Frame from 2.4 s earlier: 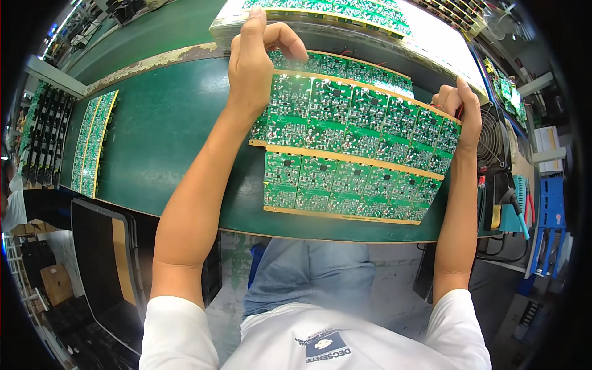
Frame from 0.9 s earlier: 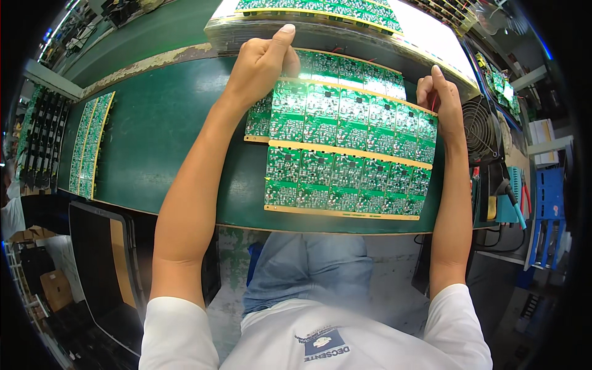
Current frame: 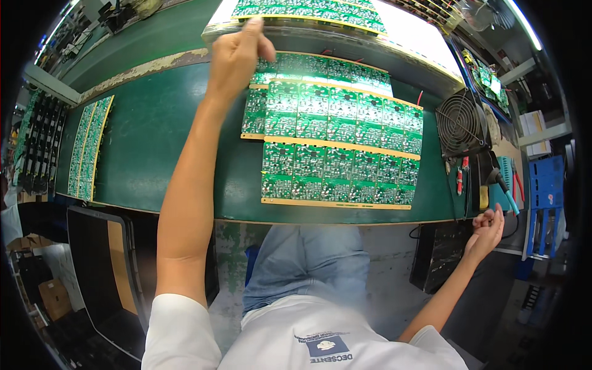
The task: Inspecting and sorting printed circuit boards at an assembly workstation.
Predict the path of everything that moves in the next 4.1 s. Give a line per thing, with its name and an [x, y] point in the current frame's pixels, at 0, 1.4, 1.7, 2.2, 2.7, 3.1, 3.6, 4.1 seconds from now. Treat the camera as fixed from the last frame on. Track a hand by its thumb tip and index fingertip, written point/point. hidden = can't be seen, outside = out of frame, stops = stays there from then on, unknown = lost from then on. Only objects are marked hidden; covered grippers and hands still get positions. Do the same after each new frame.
soldering iron with teal handle: [501, 182] [491, 183] [409, 154] [355, 161] [347, 162] [346, 161] stops
left hand: [255, 24]/[267, 58] [193, 221]/[197, 220] [202, 225]/[209, 223] [239, 149]/[252, 148] [255, 129]/[257, 126] [266, 118]/[261, 116] [269, 117]/[267, 117] [268, 117]/[268, 114]
right hand: [498, 212]/[493, 206] [507, 214]/[500, 185] [435, 183]/[422, 152] [354, 179]/[361, 158] [345, 182]/[347, 163] [346, 182]/[347, 162] stops

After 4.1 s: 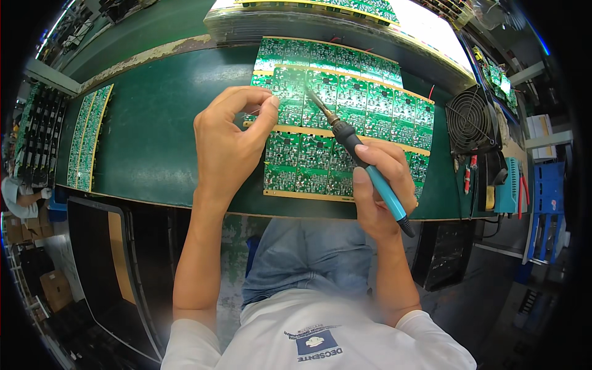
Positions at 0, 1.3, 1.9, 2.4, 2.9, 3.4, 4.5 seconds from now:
soldering iron with teal handle: [356, 150] [498, 180] [519, 215] [518, 207] [511, 187] [506, 194] [506, 194]
left hand: [272, 104]/[272, 101] [154, 199]/[157, 195] [166, 194]/[169, 188] [166, 190]/[171, 186] [141, 210]/[152, 211] [233, 176]/[233, 173] [259, 170]/[257, 170]
right hand: [354, 172]/[358, 151] [512, 200]/[505, 184] [528, 231]/[524, 218] [527, 213]/[522, 207] [516, 193]/[512, 185] [494, 148]/[483, 137] [425, 55]/[411, 54]

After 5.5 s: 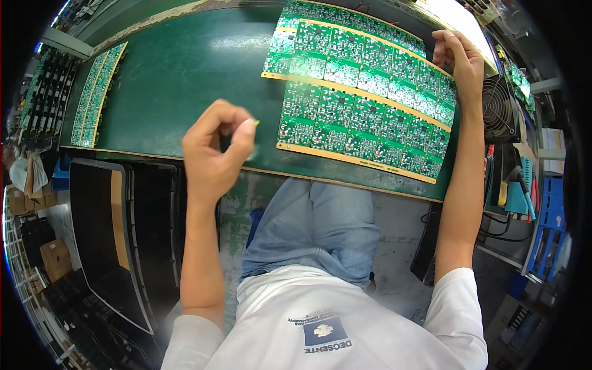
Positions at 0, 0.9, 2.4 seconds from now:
left hand: [249, 136]/[245, 136] [160, 194]/[160, 202] [324, 4]/[296, 18]

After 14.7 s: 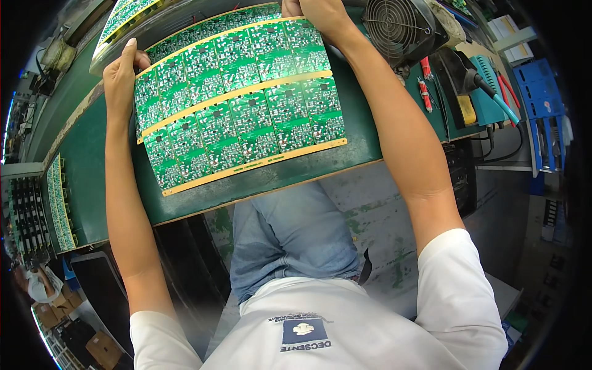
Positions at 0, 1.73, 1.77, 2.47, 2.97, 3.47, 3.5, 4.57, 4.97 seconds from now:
green circuit board panel with yellow transformers: [233, 95] [233, 96] [233, 96] [232, 125] [267, 199] [260, 166] [260, 168] [253, 191] [255, 187]
left hand: [133, 42]/[144, 68] [150, 67]/[157, 72] [156, 73]/[160, 73] [125, 137]/[109, 115] [170, 262]/[154, 271] [179, 233]/[158, 243] [181, 234]/[156, 244] [204, 245]/[190, 246] [205, 244]/[197, 244]
right hand: outside/[297, 13] outside/[291, 10] outside/[291, 9] outside/[296, 0] outside/[299, 4] stops

